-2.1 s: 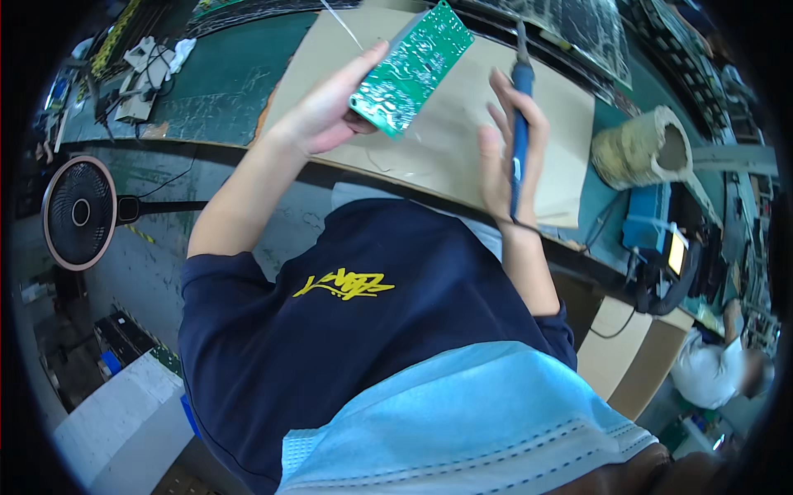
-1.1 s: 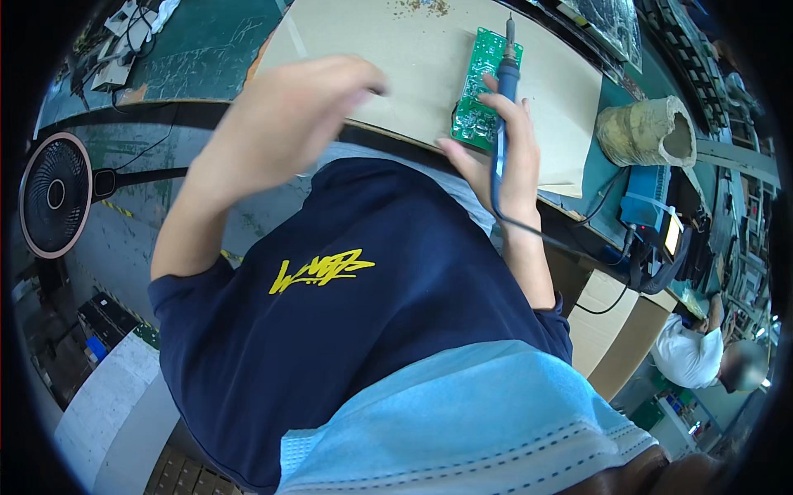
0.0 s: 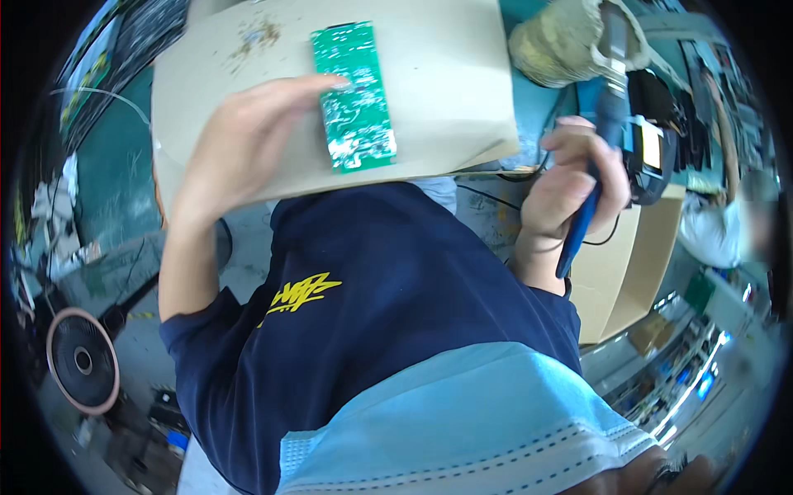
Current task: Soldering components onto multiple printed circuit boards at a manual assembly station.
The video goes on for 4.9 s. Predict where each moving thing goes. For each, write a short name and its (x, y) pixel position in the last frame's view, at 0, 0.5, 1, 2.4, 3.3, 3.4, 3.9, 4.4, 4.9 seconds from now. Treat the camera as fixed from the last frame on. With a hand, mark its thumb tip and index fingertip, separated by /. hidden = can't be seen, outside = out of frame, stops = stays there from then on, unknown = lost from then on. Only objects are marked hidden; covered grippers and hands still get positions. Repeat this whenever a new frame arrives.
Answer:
blue-handled soldering iron: (607, 134) (597, 83) (333, 16) (316, 30) (463, 116) (465, 137) (455, 149) stops
thin silver solder wire: (134, 109) (99, 126) (126, 145) (132, 136) (291, 59) (312, 64) (210, 120) stops
left hand: (302, 112)/(342, 93) (232, 22)/(237, 16) (244, 29)/(236, 30) (255, 32)/(249, 34) (286, 78)/(279, 68) (323, 85)/(317, 75) (336, 85)/(335, 79) (345, 88)/(342, 84) (346, 89)/(343, 85)
right hand: (582, 177)/(582, 130) (601, 142)/(610, 84) (337, 10)/(349, 2) (321, 29)/(327, 26) (523, 161)/(483, 115) (523, 190)/(484, 142) (512, 205)/(474, 160) (514, 198)/(474, 155) (511, 201)/(476, 161)

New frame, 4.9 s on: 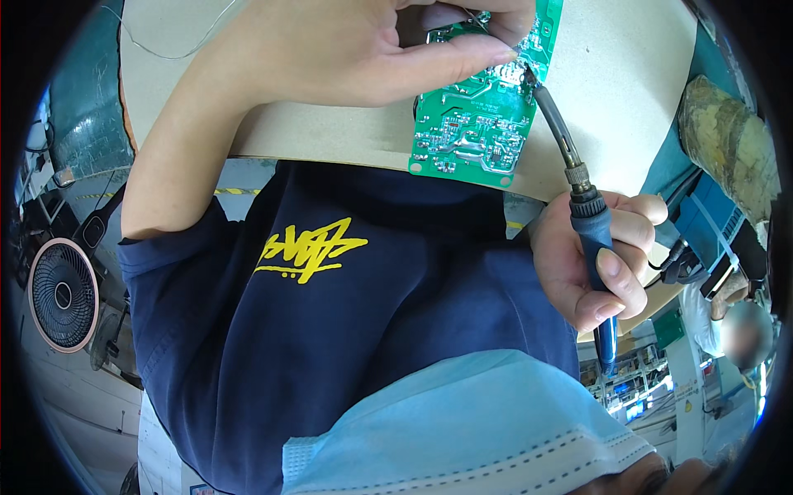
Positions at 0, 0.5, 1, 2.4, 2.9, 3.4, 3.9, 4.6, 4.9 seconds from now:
blue-handled soldering iron: (590, 219) (590, 220) (603, 227) (564, 241) (576, 244) (620, 249) (608, 128) (687, 152) (694, 143)
green printed circuit board: (487, 80) (487, 80) (487, 80) (487, 80) (487, 80) (487, 80) (458, 33) hidden hidden
thin silver solder wire: (198, 47) (201, 46) (201, 45) (188, 54) (189, 56) (176, 67) (131, 205) hidden hidden
left hand: (490, 46)/(496, 43) (495, 51)/(501, 49) (489, 51)/(495, 45) (493, 51)/(488, 46) (489, 55)/(495, 49) (474, 1)/outside (436, 49)/outside unknown
right hand: (608, 325)/(608, 267) (604, 327)/(605, 268) (615, 326)/(619, 270) (557, 343)/(567, 299) (564, 363)/(582, 296) (606, 370)/(631, 316) (540, 220)/(598, 129) (662, 210)/(688, 147) (672, 198)/(692, 142)

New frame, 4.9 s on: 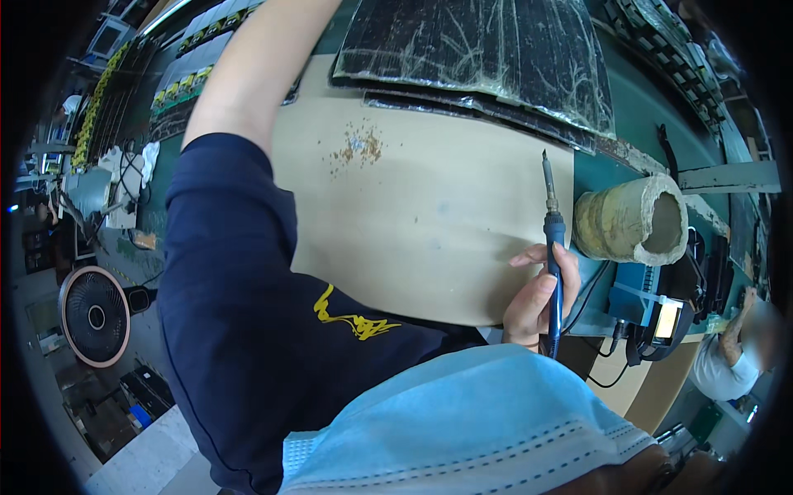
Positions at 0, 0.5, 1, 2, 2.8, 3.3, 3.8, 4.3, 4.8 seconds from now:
blue-handled soldering iron: (554, 243) (555, 233) (547, 233) (542, 234) (483, 240) (478, 209) (444, 281) (504, 327) (455, 321)
green printed circuit board: hidden hidden hidden (221, 81) (436, 248) (455, 243) (440, 249) stops
thin silver solder wire: (169, 101) (209, 101) (230, 103) (249, 116) (349, 192) (210, 229) (293, 244) (448, 331) (340, 345)
left hand: outside outside (232, 60)/(206, 55) (238, 43)/(234, 60) (421, 293)/(419, 234) (231, 236)/(210, 199) (363, 326)/(356, 317) (403, 346)/(412, 330) (309, 335)/(315, 338)
right hand: (548, 281)/(556, 243) (554, 279)/(562, 238) (549, 268)/(555, 231) (545, 257)/(546, 224) (409, 271)/(482, 231) (437, 229)/(448, 200) (404, 301)/(433, 280) (452, 331)/(477, 346) (424, 341)/(439, 352)

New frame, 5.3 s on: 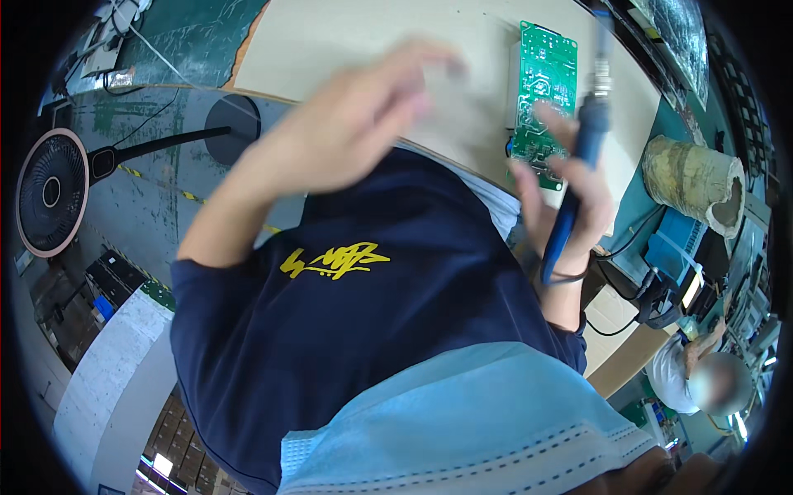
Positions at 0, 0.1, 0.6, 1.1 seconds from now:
blue-handled soldering iron: (587, 142) (600, 130) (621, 116) (589, 34)
green printed circuit board: (544, 105) (543, 104) (519, 88) (516, 79)
thin silver solder wire: (167, 62) (196, 82) (358, 67) (323, 25)
left hand: (442, 123)/(465, 83) (436, 39)/outside (518, 6)/outside outside
right hand: (505, 161)/(543, 157) (537, 137)/(570, 127) (606, 138)/(633, 107) (635, 51)/(609, 28)

